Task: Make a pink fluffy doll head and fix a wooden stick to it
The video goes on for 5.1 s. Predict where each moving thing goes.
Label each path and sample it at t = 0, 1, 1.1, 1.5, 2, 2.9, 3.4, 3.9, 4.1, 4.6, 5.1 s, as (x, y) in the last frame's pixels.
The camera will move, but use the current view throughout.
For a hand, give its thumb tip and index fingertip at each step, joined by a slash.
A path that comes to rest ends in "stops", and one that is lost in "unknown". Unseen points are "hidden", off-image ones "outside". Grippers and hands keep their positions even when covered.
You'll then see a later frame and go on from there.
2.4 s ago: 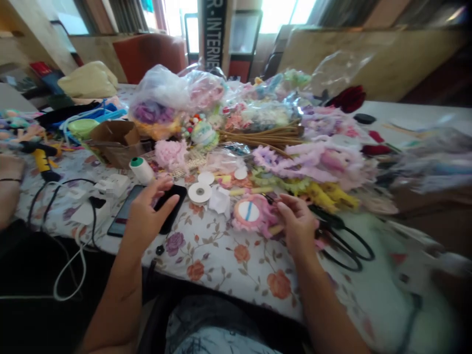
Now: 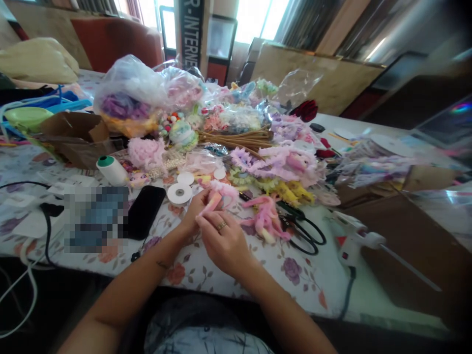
pink fluffy doll head with trailing yarn: (221, 196) (232, 205) (233, 206) (233, 206) (219, 194) (215, 188) (218, 187) stops
black-handled scissors: (299, 228) (299, 228) (299, 228) (299, 228) (297, 226) (268, 229) (244, 231) stops
left hand: (224, 201)/(216, 200) (231, 205)/(230, 205) (231, 205)/(230, 206) (230, 203)/(228, 204) (213, 186)/(210, 189) (214, 185)/(210, 188) (216, 187)/(214, 191) (218, 189)/(214, 191) stops
right hand: (206, 228)/(193, 220) (233, 213)/(238, 203) (233, 213)/(238, 203) (232, 212)/(237, 198) (299, 231)/(300, 227) unknown

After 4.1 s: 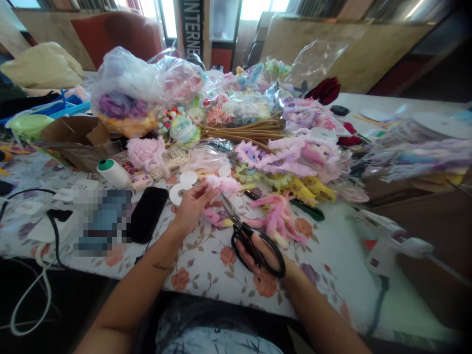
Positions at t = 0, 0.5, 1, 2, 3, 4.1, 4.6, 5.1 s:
black-handled scissors: (249, 238) (249, 238) (249, 237) (247, 239) (247, 240) (244, 242) (281, 257) (308, 237)
right hand: (252, 233)/(241, 252) (253, 232)/(242, 253) (252, 232)/(243, 253) (244, 236)/(250, 264) (245, 237)/(247, 259) (244, 237)/(244, 258) (268, 261)/(285, 264) (303, 237)/(312, 240)

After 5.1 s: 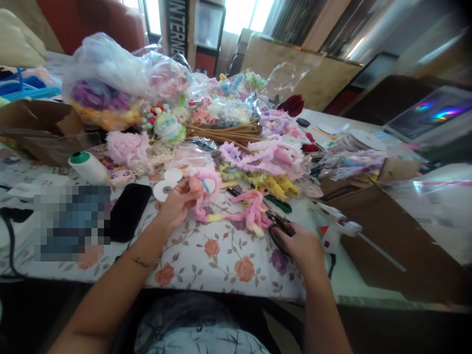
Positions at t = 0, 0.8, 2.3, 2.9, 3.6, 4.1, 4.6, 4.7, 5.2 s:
white hot glue gun: (336, 228) (336, 228) (336, 228) (355, 225) (238, 215) stops
right hand: (275, 227)/(282, 229) (203, 197)/(206, 199) (333, 238)/(344, 239) (320, 226)/(321, 228) (222, 224)/(218, 231) (223, 225)/(219, 234) stops

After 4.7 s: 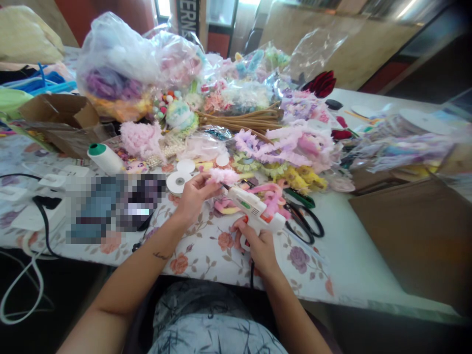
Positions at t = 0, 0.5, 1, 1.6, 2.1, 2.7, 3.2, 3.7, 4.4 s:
pink fluffy doll head with trailing yarn: (223, 178) (223, 177) (223, 177) (222, 177) (219, 177) (221, 180) (225, 183) (229, 187) (228, 187)
white hot glue gun: (256, 211) (256, 212) (256, 212) (256, 212) (270, 217) (379, 224) stops
left hand: (223, 184)/(216, 181) (222, 184)/(215, 180) (220, 182)/(215, 180) (220, 182)/(214, 179) (216, 180)/(209, 178) (216, 181)/(208, 180) (221, 183)/(214, 182) (230, 191)/(224, 187) (231, 192)/(229, 186)
right hand: (239, 220)/(235, 231) (239, 220)/(234, 230) (240, 220)/(235, 231) (239, 220)/(235, 230) (253, 227)/(246, 223) (358, 223)/(354, 231) (324, 225)/(321, 226) (237, 192)/(237, 182) (236, 188)/(236, 185)

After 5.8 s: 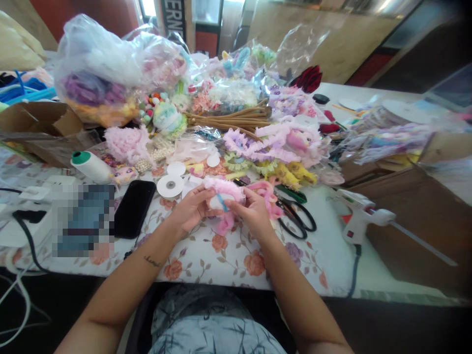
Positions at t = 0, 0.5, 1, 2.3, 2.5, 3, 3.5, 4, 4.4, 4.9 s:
pink fluffy doll head with trailing yarn: (223, 195) (223, 196) (232, 194) (224, 198) (225, 198) (230, 196) (229, 197) (228, 197) (228, 197) (233, 195)
left hand: (217, 191)/(212, 194) (218, 191)/(213, 194) (210, 183)/(210, 181) (216, 189)/(215, 192) (212, 185)/(210, 188) (201, 180)/(206, 189) (217, 192)/(221, 189) (218, 195)/(222, 192) (219, 196)/(222, 192) (215, 188)/(214, 182)
right hand: (225, 201)/(230, 198) (225, 201)/(230, 199) (232, 193)/(235, 190) (224, 200)/(233, 200) (225, 199)/(234, 199) (232, 195)/(235, 190) (230, 196)/(233, 191) (228, 197)/(240, 202) (228, 198)/(240, 202) (234, 193)/(237, 189)

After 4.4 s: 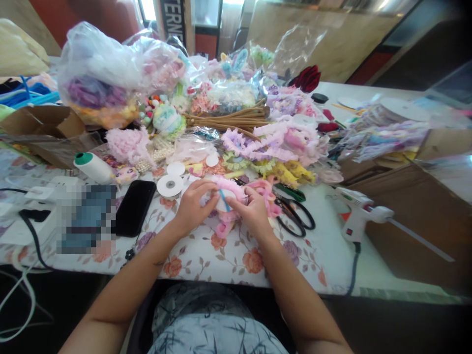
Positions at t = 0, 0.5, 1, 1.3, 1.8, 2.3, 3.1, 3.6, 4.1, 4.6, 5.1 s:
pink fluffy doll head with trailing yarn: (226, 196) (230, 194) (227, 196) (238, 188) (231, 193) (227, 195) (226, 196) (224, 197) stops
left hand: (217, 194)/(220, 190) (213, 187)/(213, 181) (216, 190)/(218, 188) (214, 206)/(216, 204) (209, 184)/(207, 187) (216, 187)/(214, 194) (215, 186)/(212, 194) (215, 188)/(211, 194) (212, 184)/(211, 192) (217, 190)/(213, 193) (220, 195)/(219, 192)
right hand: (226, 196)/(238, 200) (232, 192)/(235, 188) (228, 194)/(233, 191) (241, 186)/(241, 182) (233, 190)/(236, 187) (229, 193)/(231, 189) (227, 195)/(233, 193) (224, 198)/(232, 197) (224, 198)/(230, 195) (222, 198)/(230, 197) (220, 202)/(231, 203)

